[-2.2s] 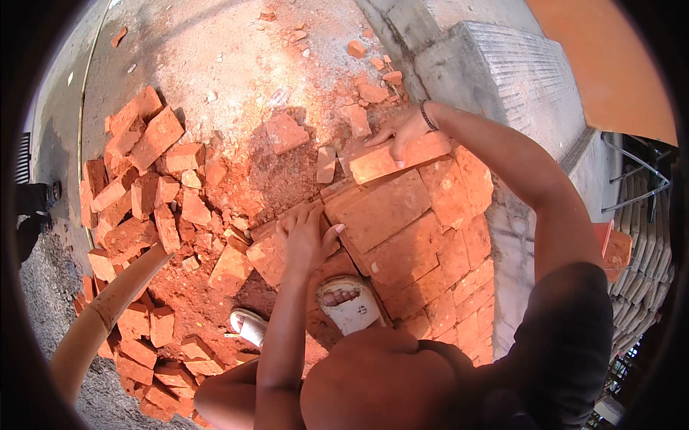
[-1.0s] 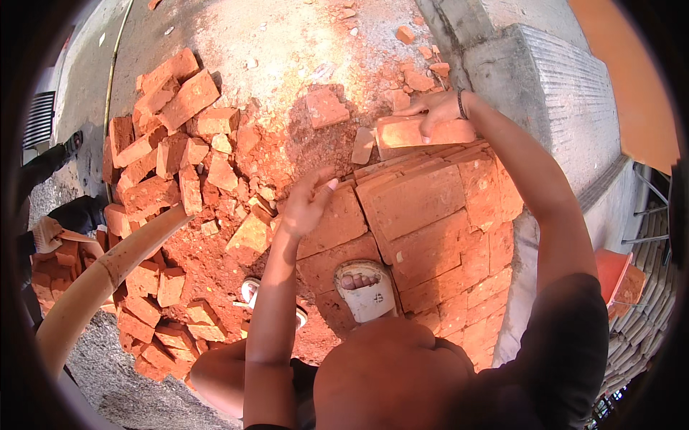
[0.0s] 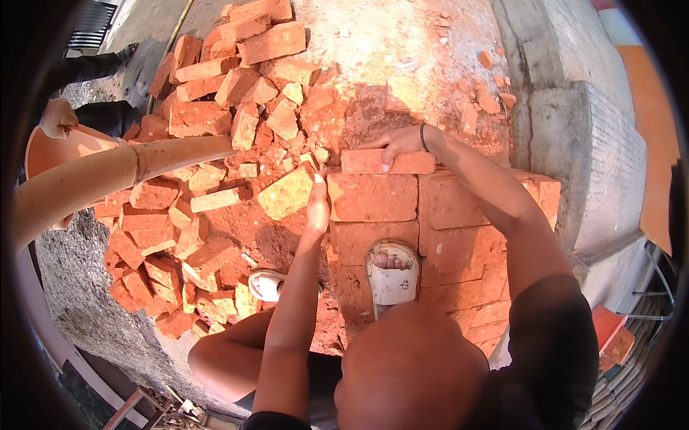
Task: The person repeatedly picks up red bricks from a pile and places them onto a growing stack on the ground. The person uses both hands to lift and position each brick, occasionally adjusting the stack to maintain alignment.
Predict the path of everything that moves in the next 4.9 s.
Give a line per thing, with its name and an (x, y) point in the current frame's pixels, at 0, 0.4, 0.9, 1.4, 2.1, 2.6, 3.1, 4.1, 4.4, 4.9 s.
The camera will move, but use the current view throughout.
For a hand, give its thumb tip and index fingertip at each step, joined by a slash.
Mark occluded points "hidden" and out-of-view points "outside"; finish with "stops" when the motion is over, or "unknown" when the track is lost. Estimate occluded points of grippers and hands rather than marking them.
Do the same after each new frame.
red brick: (388, 162) (388, 149) (363, 171) (401, 197) (407, 216) (405, 230) stops
red brick: hidden hidden (174, 193) (174, 193) (174, 193) (174, 193) (174, 193) (190, 200) (317, 230) (353, 222)
left hand: (320, 175)/(329, 166) (321, 176)/(331, 168) (296, 173)/(322, 166) (362, 153)/(378, 152) (386, 169)/(380, 157) (400, 183)/(384, 163) (297, 174)/(282, 168) (201, 208)/(202, 209) (337, 259)/(294, 239) (357, 196)/(325, 174)
right hand: (385, 168)/(361, 149) (383, 156)/(361, 144) (365, 189)/(346, 137) (372, 222)/(429, 175) (388, 170)/(401, 153) (400, 187)/(412, 170) (362, 188)/(366, 160) (393, 237)/(397, 204) (397, 233)/(395, 206) (400, 229)/(394, 210)

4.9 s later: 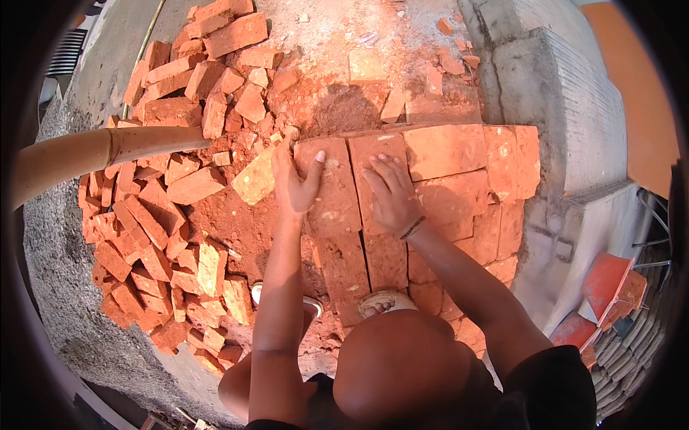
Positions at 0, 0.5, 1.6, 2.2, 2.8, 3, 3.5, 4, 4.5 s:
red brick with pale spots: hidden (139, 231) (157, 248) (280, 306) (496, 269) (453, 245) (438, 208) (476, 262) (490, 245)
red brick: hidden hidden hidden (317, 234) (506, 235) (496, 233) (491, 201) (507, 224) (507, 224)
left hand: (327, 159)/(293, 142) (308, 154)/(283, 140) (152, 245)/(140, 253) (271, 345)/(238, 280) (463, 278)/(473, 221) (434, 254)/(432, 204) (421, 216)/(415, 175) (471, 270)/(473, 246) (449, 238)/(449, 225)
right hand: (377, 188)/(367, 168) (337, 187)/(349, 149) (339, 190)/(357, 152) (333, 245)/(323, 233) (513, 226)/(509, 221) (510, 230)/(504, 233) (499, 203)/(499, 213) (494, 262)/(481, 244) (507, 248)/(498, 242)

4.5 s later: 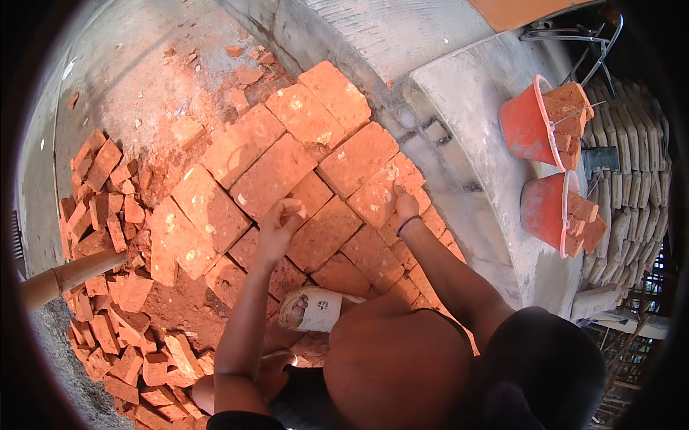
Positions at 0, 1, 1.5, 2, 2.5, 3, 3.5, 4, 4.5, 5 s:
red brick: (164, 259) (164, 259) (164, 259) (166, 271) (245, 280) (322, 208) (329, 211) (333, 222) stops
red brick with yellowish face: (183, 356) (183, 356) (183, 356) (185, 344) (213, 365) (292, 249) (290, 247) (301, 245) (297, 243) (294, 242)
left hand: (301, 212)/(299, 202) (216, 181)/(216, 178) (190, 350)/(164, 349) (201, 352)/(178, 356) (223, 366)/(218, 375) (316, 243)/(290, 271) (310, 235)/(282, 277) (304, 296)/(281, 287) (313, 261)/(293, 263) (306, 282)/(288, 273)
right hand: (401, 181)/(391, 183) (405, 183)/(402, 188) (182, 256)/(155, 228) (183, 272)/(155, 262) (273, 318)/(260, 256) (338, 231)/(356, 200) (346, 249)/(364, 223) (334, 271)/(354, 252) (328, 277)/(345, 259) (331, 272)/(336, 256)

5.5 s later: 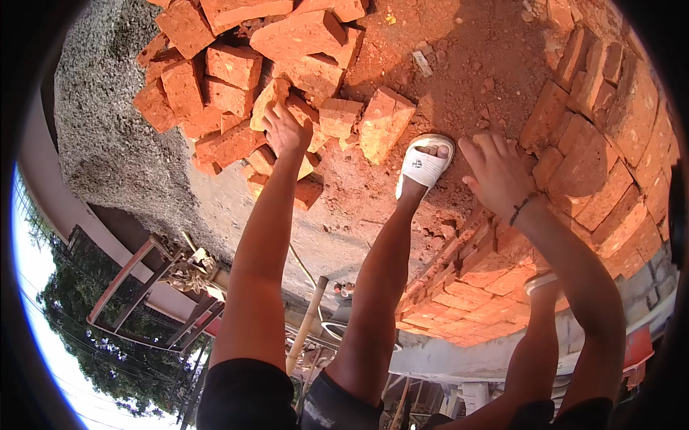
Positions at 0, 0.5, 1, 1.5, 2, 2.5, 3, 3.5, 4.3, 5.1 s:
red brick: (269, 104) (291, 94) (268, 115) (590, 180) (608, 186) (599, 170) (598, 159) (598, 159) hidden hidden
red brick: (298, 34) (314, 70) (375, 101) (567, 236) (564, 232) (565, 217) (574, 210) (567, 203) hidden hidden
left hand: (307, 122)/(283, 99) (278, 119)/(274, 75) (283, 131)/(252, 102) (558, 197)/(602, 143) (580, 186)/(629, 176) (568, 178)/(609, 158) (602, 154)/(575, 144) (578, 153)/(566, 175) (328, 190)/(331, 192) (255, 104)/(266, 123)
right hand: (472, 171)/(465, 142) (305, 38)/(280, 24) (382, 158)/(402, 79) (554, 239)/(571, 256) (561, 229)/(554, 256) (563, 208)/(558, 241) (580, 206)/(573, 233) (580, 210)/(556, 218) (450, 245)/(454, 212) (263, 63)/(277, 28)

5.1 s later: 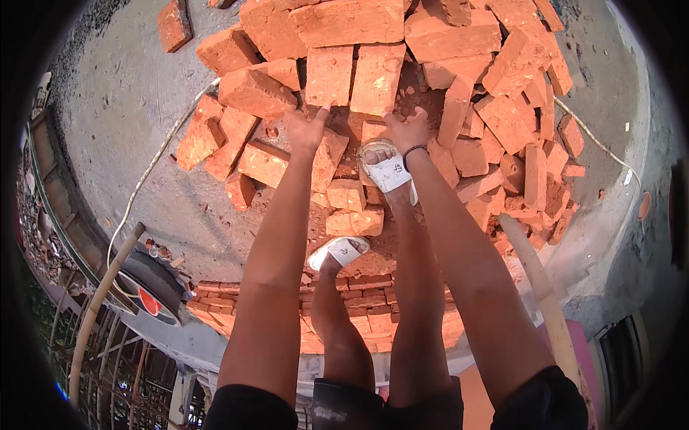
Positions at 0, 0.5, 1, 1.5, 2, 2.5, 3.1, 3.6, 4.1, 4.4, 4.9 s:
red brick: (328, 75) (340, 79) (331, 223) (347, 354) (375, 351) (372, 352) (369, 357) stops
red brick: (377, 78) (386, 85) (437, 145) (319, 302) (344, 312) (335, 311) (348, 351) (368, 346) (378, 342) hidden hidden
left hand: (326, 107)/(292, 109) (339, 86)/(326, 101) (343, 237)/(348, 236) (357, 358)/(361, 356) (389, 356)/(389, 361) (377, 346)/(364, 344) (350, 351)/(358, 342) (380, 341)/(369, 352) (379, 341)/(368, 340) (360, 334)/(353, 338) (305, 214)/(286, 207)
right hand: (383, 115)/(416, 110) (379, 106)/(397, 99) (446, 157)/(453, 138) (335, 308)/(331, 299) (351, 318)/(348, 309) (342, 322)/(337, 307) (373, 359)/(366, 345) (374, 318)/(365, 303) (398, 311)/(392, 295) (400, 290)/(400, 271) (401, 112)/(410, 87)

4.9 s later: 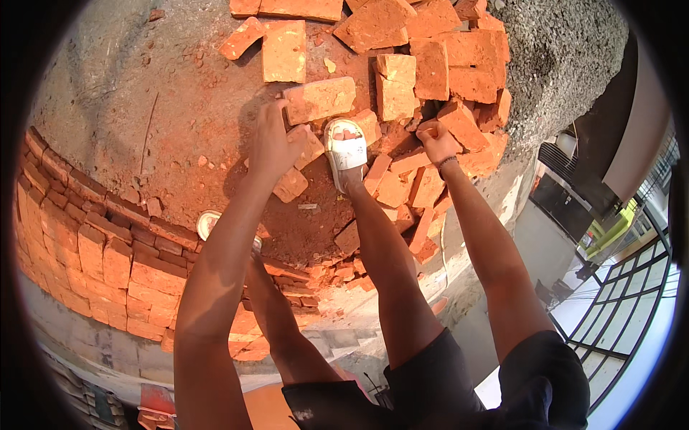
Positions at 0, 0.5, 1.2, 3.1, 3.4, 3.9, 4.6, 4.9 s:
red brick: (301, 8) (379, 34) (278, 156) (196, 352) (174, 335) hidden hidden hidden
red brick: (377, 24) (445, 63) (452, 112) (180, 334) (156, 323) hidden hidden hidden
red brick: (395, 86) (395, 86) (395, 86) (395, 86) (395, 86) (395, 86) (392, 78) (414, 100)
left hand: (301, 126)/(282, 102) (385, 30)/outside (307, 148)/(283, 149) (225, 315)/(211, 321) (250, 275)/(233, 264) (293, 179)/(278, 155) (303, 121)/(313, 80) (341, 106)/(321, 115)
right hand: (417, 132)/(428, 125) (426, 67)/(436, 59) (464, 108)/(477, 95) (181, 318)/(173, 310) (217, 265)/(211, 247) (386, 134)/(394, 111) (373, 106)/(404, 77) (413, 99)/(412, 87)

